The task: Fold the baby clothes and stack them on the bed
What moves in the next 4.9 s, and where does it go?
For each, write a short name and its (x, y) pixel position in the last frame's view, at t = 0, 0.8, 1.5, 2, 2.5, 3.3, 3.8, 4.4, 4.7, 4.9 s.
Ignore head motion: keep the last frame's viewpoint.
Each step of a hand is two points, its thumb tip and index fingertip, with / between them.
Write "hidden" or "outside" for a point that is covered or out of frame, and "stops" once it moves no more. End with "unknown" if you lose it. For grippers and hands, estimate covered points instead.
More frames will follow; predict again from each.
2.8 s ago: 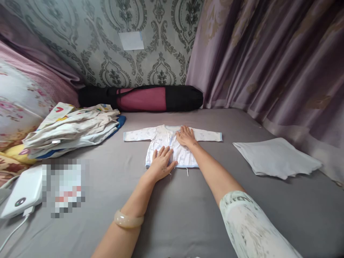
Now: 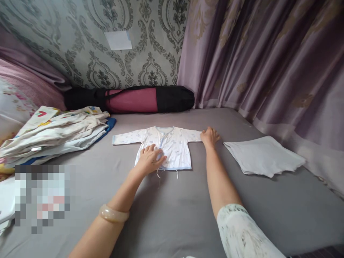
left hand: (165, 156)/(162, 153) (183, 139)/(182, 135) (187, 142)/(184, 131) (177, 139)/(176, 131) (162, 147)/(161, 139) (161, 148)/(161, 141) (163, 149)/(161, 143) (160, 147)/(159, 139) stops
right hand: (205, 131)/(207, 128) (209, 136)/(209, 134) (202, 120)/(198, 120) (187, 121)/(183, 122) (173, 125)/(175, 124) (161, 136)/(162, 136) (161, 138)/(159, 131) (170, 136)/(171, 129) (170, 135)/(172, 129) (174, 133)/(178, 127)

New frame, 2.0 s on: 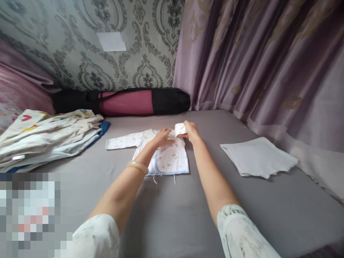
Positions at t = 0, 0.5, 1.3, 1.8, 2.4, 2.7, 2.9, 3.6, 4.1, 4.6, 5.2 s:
left hand: (173, 143)/(173, 133) (159, 151)/(157, 142) (158, 152)/(158, 145) (159, 153)/(158, 146) (156, 151)/(156, 143) (157, 151)/(156, 143) (157, 151)/(156, 143) (148, 143)/(150, 141) (115, 141)/(107, 140) (111, 135)/(110, 136) (110, 132)/(108, 134)
right hand: (183, 124)/(180, 125) (170, 128)/(172, 127) (157, 139)/(158, 139) (157, 141)/(156, 135) (166, 139)/(167, 132) (167, 138)/(168, 132) (171, 136)/(174, 130) (153, 140)/(151, 133) (145, 144)/(147, 137) (145, 144)/(147, 137) (139, 140)/(142, 136)

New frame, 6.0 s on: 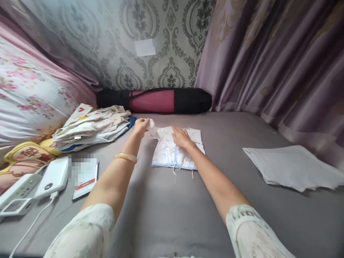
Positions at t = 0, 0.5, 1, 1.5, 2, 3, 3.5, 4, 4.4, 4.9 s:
left hand: (150, 119)/(150, 122) (171, 126)/(171, 127) (179, 126)/(179, 128) (166, 136)/(169, 130) (163, 139)/(168, 133) (177, 135)/(179, 131) (185, 138)/(185, 133) (189, 138)/(189, 133) (178, 134)/(174, 129) (173, 135)/(171, 130)
right hand: (173, 134)/(172, 128) (180, 138)/(179, 129) (181, 139)/(182, 127) (179, 137)/(180, 128) (180, 137)/(181, 136) (180, 138)/(181, 131) (193, 133)/(195, 126) (195, 133)/(195, 126) (185, 135)/(187, 129) (185, 135)/(187, 130)

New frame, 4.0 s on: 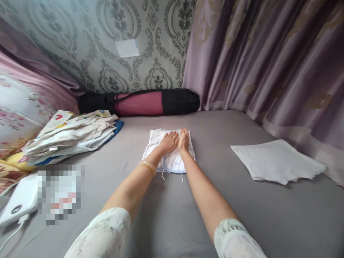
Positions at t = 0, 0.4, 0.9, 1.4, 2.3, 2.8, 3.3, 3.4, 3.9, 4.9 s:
left hand: (178, 139)/(178, 134) (167, 136)/(163, 131) (162, 138)/(160, 133) (161, 142)/(158, 135) (147, 164)/(146, 152) (145, 172)/(148, 161) (145, 167)/(149, 162) (148, 164)/(148, 163) (143, 166)/(150, 163) (148, 142)/(152, 138)
right hand: (183, 134)/(184, 127) (174, 137)/(176, 130) (174, 137)/(176, 131) (173, 140)/(177, 133) (169, 182)/(167, 167) (193, 174)/(187, 169) (196, 169)/(183, 163) (193, 167)/(185, 163) (198, 166)/(187, 164) (192, 143)/(185, 136)

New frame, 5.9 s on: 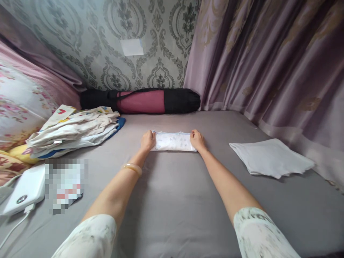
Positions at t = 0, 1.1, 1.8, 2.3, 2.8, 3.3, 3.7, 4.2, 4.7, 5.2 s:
left hand: (154, 133)/(153, 136) (167, 138)/(166, 134) (170, 141)/(168, 135) (166, 139)/(161, 134) (160, 140)/(155, 134) (162, 139)/(157, 134) (162, 138)/(157, 132) (165, 140)/(161, 135) (171, 142)/(170, 136) (160, 136)/(161, 131)
right hand: (192, 134)/(191, 132) (180, 136)/(177, 131) (172, 142)/(169, 136) (172, 141)/(176, 134) (178, 141)/(183, 135) (182, 140)/(186, 134) (181, 139)/(185, 133) (176, 141)/(179, 135) (174, 142)/(175, 135) (169, 139)/(171, 133)

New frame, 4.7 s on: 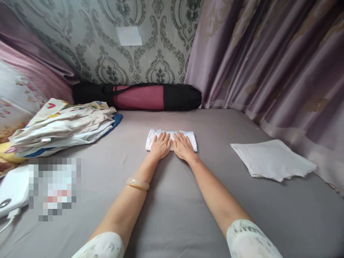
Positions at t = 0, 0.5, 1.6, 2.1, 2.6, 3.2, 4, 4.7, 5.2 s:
left hand: (171, 141)/(169, 134) (159, 135)/(161, 129) (144, 135)/(149, 130) (142, 135)/(146, 129) (148, 133)/(153, 126) (164, 140)/(167, 134) (164, 137)/(162, 132) (162, 138)/(160, 132) (156, 133)/(158, 133)
right hand: (174, 141)/(174, 134) (168, 138)/(170, 131) (155, 139)/(159, 132) (148, 138)/(151, 130) (156, 135)/(157, 128) (168, 139)/(168, 133) (177, 138)/(179, 132) (183, 136)/(186, 131) (188, 134)/(185, 134)

